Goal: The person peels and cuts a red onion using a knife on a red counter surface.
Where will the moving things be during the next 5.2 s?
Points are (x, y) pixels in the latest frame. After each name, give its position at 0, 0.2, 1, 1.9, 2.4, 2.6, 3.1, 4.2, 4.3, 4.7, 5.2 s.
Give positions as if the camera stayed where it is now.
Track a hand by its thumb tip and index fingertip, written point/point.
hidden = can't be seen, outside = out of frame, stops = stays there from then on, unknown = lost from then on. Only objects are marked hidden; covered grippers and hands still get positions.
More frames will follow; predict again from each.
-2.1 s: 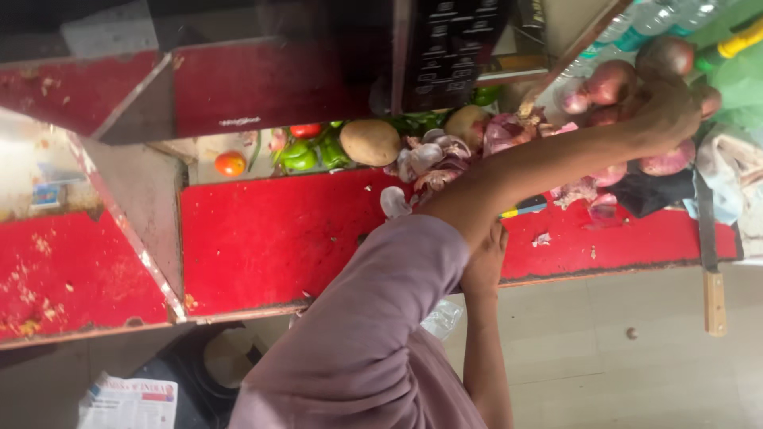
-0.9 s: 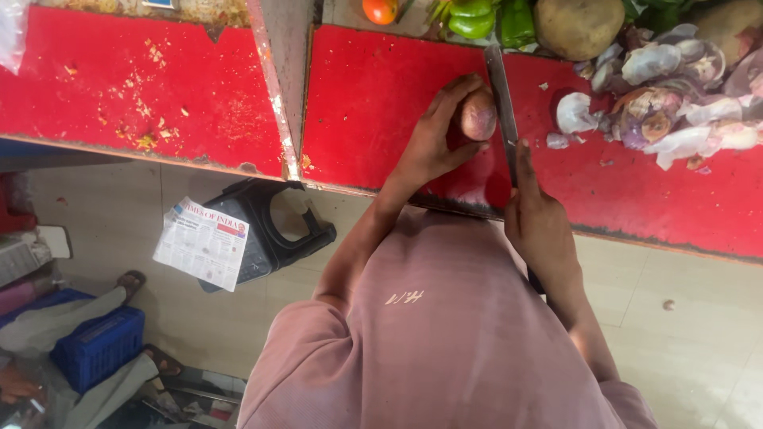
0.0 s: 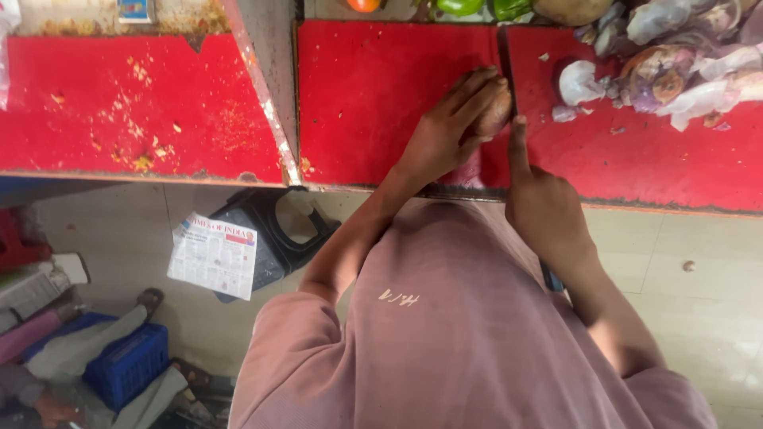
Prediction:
red onion: (491, 110) (488, 108) (482, 106) (494, 108) (488, 105) (486, 104) (486, 109) (456, 118) (466, 115) stops
broad-bladed knife with dark handle: (510, 101) (513, 132) (503, 118) (531, 109) (516, 96) (508, 74) (501, 93) (548, 114) (526, 115) (494, 101) (493, 95)
left hand: (486, 134)/(499, 77) (488, 138)/(490, 72) (490, 140)/(476, 70) (491, 134)/(496, 76) (489, 135)/(487, 74) (487, 132)/(485, 73) (487, 133)/(488, 74) (462, 138)/(447, 81) (477, 141)/(458, 78) (490, 142)/(470, 75) (486, 142)/(473, 83)
right hand: (525, 192)/(528, 127) (526, 208)/(531, 146) (519, 187)/(522, 138) (529, 195)/(545, 135) (520, 180)/(539, 118) (509, 180)/(527, 116) (507, 188)/(512, 126) (544, 194)/(563, 148) (532, 190)/(548, 149) (513, 185)/(517, 133) (511, 181)/(511, 121)

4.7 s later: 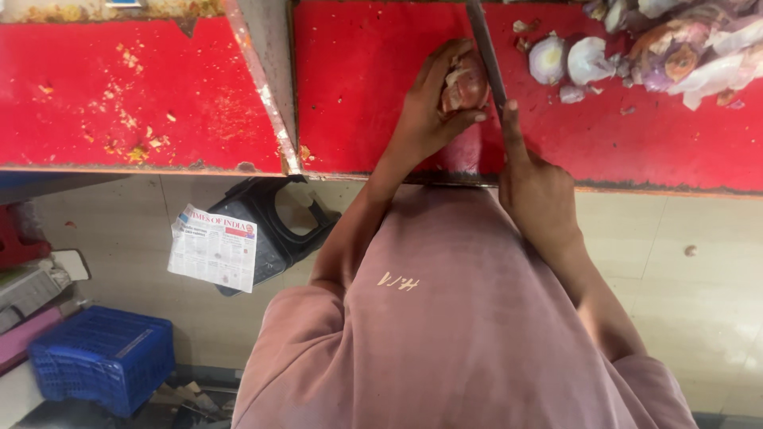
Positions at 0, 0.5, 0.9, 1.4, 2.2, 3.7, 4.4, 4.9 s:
left hand: (488, 117)/(466, 43) (484, 118)/(470, 52) (482, 115)/(470, 54) (482, 117)/(471, 61) (483, 116)/(468, 55) (476, 112)/(462, 61) stops
right hand: (513, 162)/(517, 104) (512, 158)/(511, 92) (511, 155)/(507, 89) (511, 147)/(513, 82) (498, 150)/(502, 92) (507, 167)/(510, 100) (508, 160)/(516, 95) (503, 154)/(504, 84)

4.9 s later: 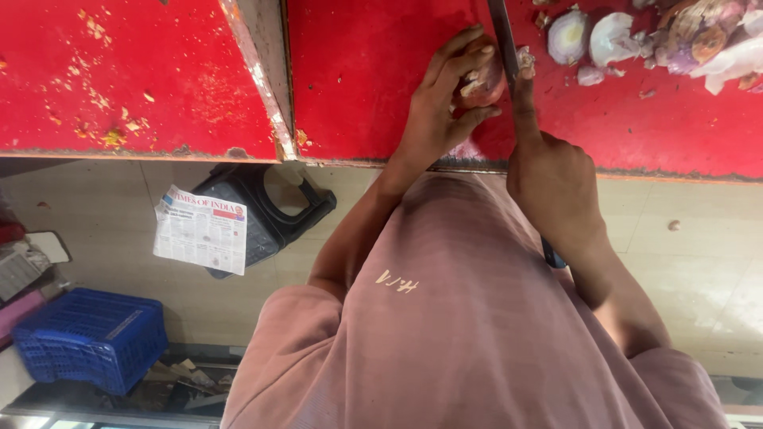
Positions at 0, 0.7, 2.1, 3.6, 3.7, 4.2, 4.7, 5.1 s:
red onion: (482, 76) (479, 79) (473, 53) (474, 63) (477, 62) (479, 55) (449, 74) (471, 154)
broad-bladed knife with dark handle: (507, 54) (499, 61) (498, 92) (495, 62) (493, 63) (495, 77) (578, 71) (515, 66)
left hand: (499, 109)/(488, 54) (496, 111)/(487, 53) (486, 89)/(464, 20) (481, 95)/(487, 26) (480, 95)/(488, 28) (479, 95)/(482, 27) (459, 110)/(440, 44) (450, 44)/(425, 5)
right hand: (527, 152)/(534, 75) (527, 161)/(529, 92) (507, 170)/(512, 116) (513, 161)/(515, 96) (510, 161)/(510, 97) (508, 169)/(508, 112) (569, 144)/(583, 113) (513, 121)/(527, 121)

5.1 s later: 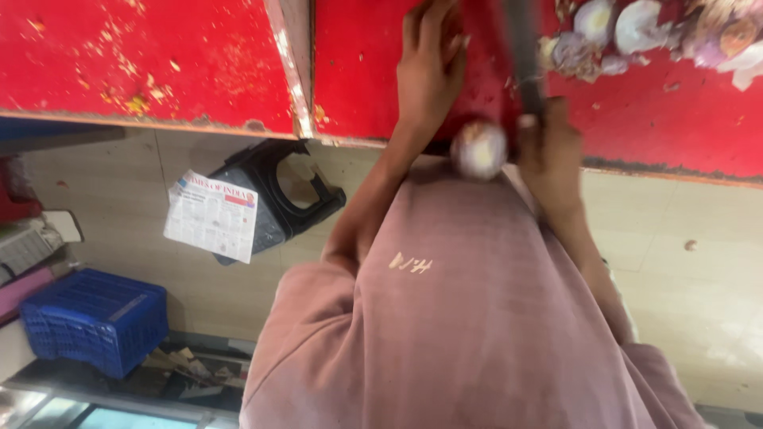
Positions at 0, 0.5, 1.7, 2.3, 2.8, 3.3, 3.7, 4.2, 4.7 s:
red onion: (479, 149) (472, 142) (494, 153) (450, 130) (436, 96) (447, 117) (450, 47) (454, 93) (452, 109)
broad-bladed knife with dark handle: (526, 66) (529, 79) (516, 103) (499, 76) (484, 64) (441, 73) (440, 120) (482, 33) (451, 57)
left hand: (465, 41)/(444, 2) (470, 179)/(477, 115) (495, 196)/(502, 123) (442, 174)/(455, 94) (397, 105)/(436, 48) (406, 101)/(466, 70) (394, 27)/(456, 40) (417, 120)/(452, 15) (467, 153)/(449, 42)
right hand: (521, 118)/(535, 118) (505, 127)/(536, 121) (524, 194)/(555, 153) (480, 161)/(497, 156) (470, 143)/(530, 125) (447, 137)/(478, 124) (458, 190)/(490, 176) (461, 150)/(509, 111) (467, 123)/(505, 124)

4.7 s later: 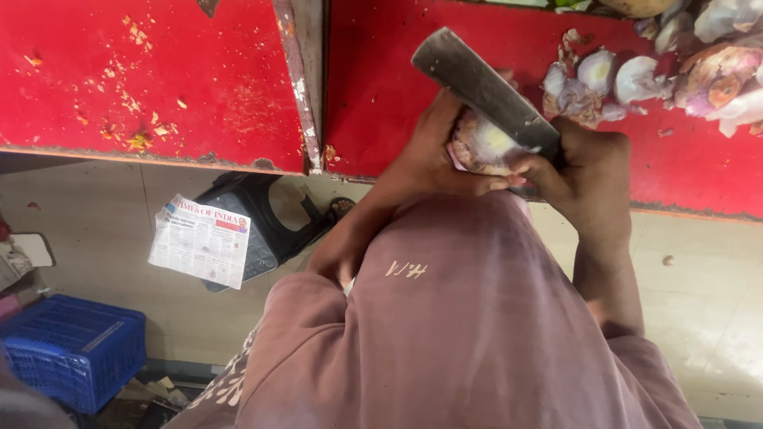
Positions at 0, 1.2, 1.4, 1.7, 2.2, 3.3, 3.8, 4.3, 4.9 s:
red onion: (486, 141) (475, 63) (482, 79) (490, 100) (498, 113) (493, 117) (431, 45) (493, 111) (457, 57)
broad-bladed knife with dark handle: (491, 95) (488, 113) (565, 56) (530, 50) (536, 60) (503, 59) (487, 103) (553, 50) (488, 120)
left hand: (502, 183)/(494, 83) (478, 99)/(463, 25) (469, 125)/(482, 45) (488, 149)/(494, 56) (524, 165)/(504, 60) (495, 165)/(504, 67) (458, 78)/(423, 16) (484, 154)/(510, 70) (459, 75)/(450, 28)
right hand: (507, 156)/(537, 157) (501, 154)/(502, 155) (543, 120)/(557, 123) (500, 134)/(542, 122) (517, 124)/(534, 138) (502, 143)/(534, 122) (512, 143)/(519, 148) (523, 150)/(527, 131) (510, 159)/(513, 158)

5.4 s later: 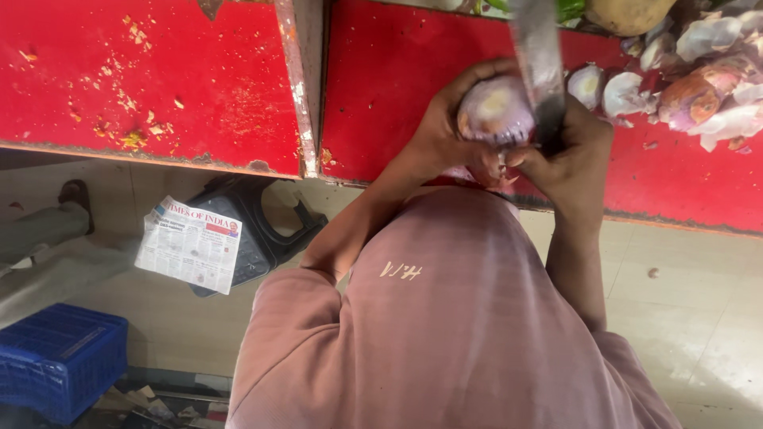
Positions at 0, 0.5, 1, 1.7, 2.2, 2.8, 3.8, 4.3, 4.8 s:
red onion: (496, 112) (482, 101) (491, 91) (495, 119) (477, 77) (488, 72) (445, 44) (489, 74) (516, 69)
broad-bladed knife with dark handle: (541, 69) (507, 66) (541, 77) (506, 73) (539, 54) (572, 64) (564, 67) (494, 68) (691, 42)
left hand: (496, 158)/(505, 71) (483, 145)/(486, 57) (494, 118)/(486, 49) (503, 175)/(501, 70) (487, 121)/(463, 36) (481, 122)/(483, 26) (418, 53)/(438, 11) (419, 69)/(472, 43) (477, 80)/(467, 28)
right hand: (504, 147)/(540, 136) (518, 123)/(515, 141) (540, 143)/(541, 154) (502, 144)/(539, 130) (539, 117)/(536, 131) (520, 143)/(569, 133) (522, 147)/(557, 146) (517, 111)/(536, 118) (655, 93)/(641, 115)

